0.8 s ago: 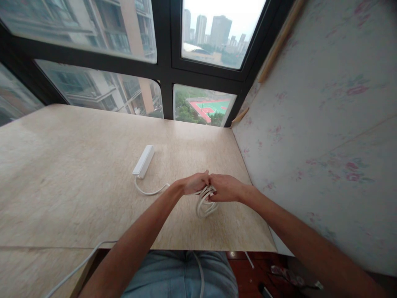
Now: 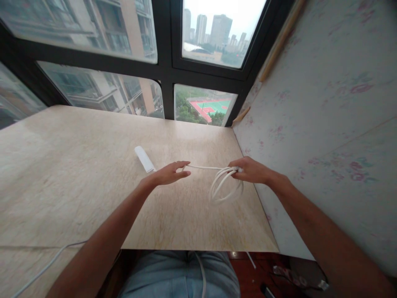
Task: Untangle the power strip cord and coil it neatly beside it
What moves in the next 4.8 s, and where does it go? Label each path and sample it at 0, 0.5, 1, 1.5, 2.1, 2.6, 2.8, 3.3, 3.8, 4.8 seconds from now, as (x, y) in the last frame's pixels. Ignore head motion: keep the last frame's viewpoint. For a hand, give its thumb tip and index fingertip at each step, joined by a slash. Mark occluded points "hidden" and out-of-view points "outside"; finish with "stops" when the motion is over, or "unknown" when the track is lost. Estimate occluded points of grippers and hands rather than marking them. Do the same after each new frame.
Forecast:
white power strip with blue sockets: (145, 160) (159, 169) (177, 178) (189, 184) stops
white power cord with plug: (225, 183) (239, 148) (239, 150) (227, 182) (229, 186) (221, 187) stops
left hand: (190, 173)/(191, 164) (198, 168)/(198, 170) (212, 170)/(211, 179) (217, 190)/(216, 181) (229, 190)/(222, 186) (203, 172)/(216, 185) (201, 175)/(212, 186) (208, 176)/(209, 189) (207, 180)/(214, 188) (203, 176)/(213, 186)
right hand: (234, 174)/(234, 176) (249, 144)/(251, 147) (238, 161)/(240, 161) (227, 191)/(228, 191) (224, 196)/(224, 195) (225, 197)/(224, 201) (230, 196)/(230, 197) (233, 193)/(231, 200) (231, 194)/(230, 197) (237, 195)/(234, 192)

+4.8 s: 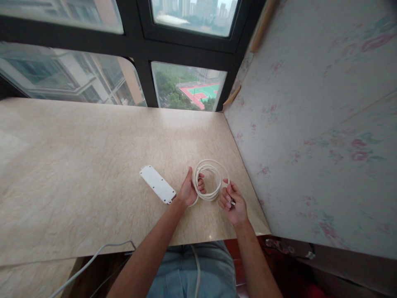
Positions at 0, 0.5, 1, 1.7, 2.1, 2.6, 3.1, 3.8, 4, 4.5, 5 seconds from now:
left hand: (191, 168)/(203, 177) (197, 171)/(201, 176) (193, 167)/(201, 178) (189, 168)/(195, 182) (189, 166)/(194, 180) (193, 168)/(200, 180) (196, 169)/(204, 177) (200, 170)/(202, 177) (202, 170)/(204, 175) (201, 169)/(204, 173) (191, 166)/(198, 175)
right hand: (227, 187)/(225, 182) (216, 190)/(218, 193) unknown

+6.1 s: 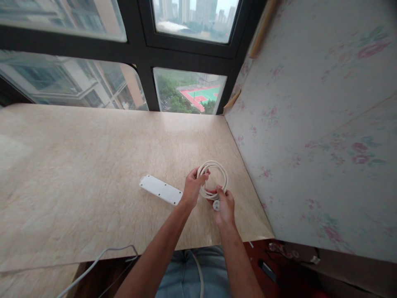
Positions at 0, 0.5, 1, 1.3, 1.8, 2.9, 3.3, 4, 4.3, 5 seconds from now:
white power strip with blue sockets: (161, 190) (161, 190) (161, 190) (161, 190) (167, 185) (183, 196) (184, 192) (183, 186) stops
white power cord with plug: (212, 180) (215, 178) (217, 178) (219, 178) (230, 172) (235, 171) (233, 172) (229, 175) (225, 174) (224, 175)
left hand: (209, 174)/(207, 170) (213, 170)/(211, 164) (218, 167)/(215, 165) (207, 161)/(207, 162) (183, 197)/(184, 178) (200, 175)/(198, 180) (199, 171)/(197, 174) (199, 177)/(193, 172) stops
right hand: (217, 185)/(219, 189) (212, 185)/(213, 186) (206, 188)/(213, 193) (207, 187)/(213, 191) (215, 179)/(219, 180) (222, 171)/(224, 170) (222, 173)/(223, 172) (225, 177)/(215, 177) (218, 174)/(209, 177) (212, 176)/(205, 178)

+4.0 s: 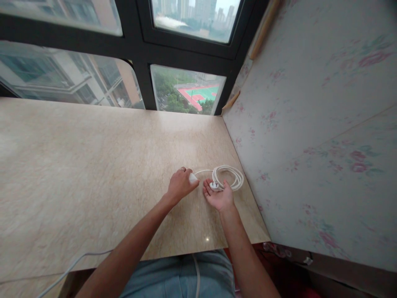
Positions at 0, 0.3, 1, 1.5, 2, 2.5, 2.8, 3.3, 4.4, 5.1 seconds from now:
white power strip with blue sockets: (180, 189) (180, 189) (178, 191) (177, 192) (177, 193) (178, 190) (183, 186) (189, 182) stops
left hand: (196, 180)/(191, 175) (196, 179)/(191, 174) (196, 180)/(190, 174) (196, 190)/(188, 175) (183, 198)/(179, 182) (182, 191)/(182, 179) (189, 189)/(186, 177) (193, 186)/(191, 172) (206, 177)/(210, 175) (209, 171)/(201, 162)
right hand: (223, 179)/(212, 179) (215, 177)/(206, 180) (209, 179)/(202, 181) (210, 197)/(207, 200) (227, 172)/(223, 160) (220, 173)/(221, 171) (221, 170)/(221, 170) (225, 167)/(224, 167) (227, 171)/(223, 167) (219, 175)/(223, 163)

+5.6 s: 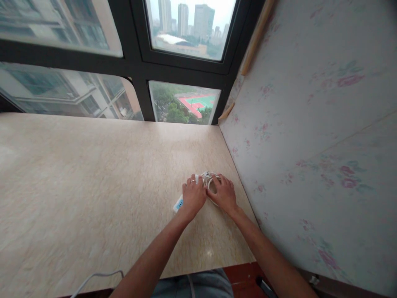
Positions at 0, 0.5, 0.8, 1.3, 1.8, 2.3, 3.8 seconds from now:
white power strip with blue sockets: (188, 195) (201, 182) (199, 184) (193, 188) (197, 193) (205, 185) (210, 174)
white power cord with plug: (215, 187) (219, 180) (218, 181) (218, 187) (219, 190) (223, 184) (227, 173)
left hand: (204, 186)/(200, 176) (207, 172)/(206, 165) (206, 175)/(204, 166) (207, 196)/(203, 181) (201, 204)/(195, 190) (211, 197)/(202, 182) (176, 235)/(182, 230)
right hand: (207, 187)/(212, 175) (211, 171)/(218, 161) (210, 177)/(217, 165) (213, 187)/(218, 173) (226, 190)/(229, 182) (229, 186)/(229, 181) (226, 219)/(224, 209)

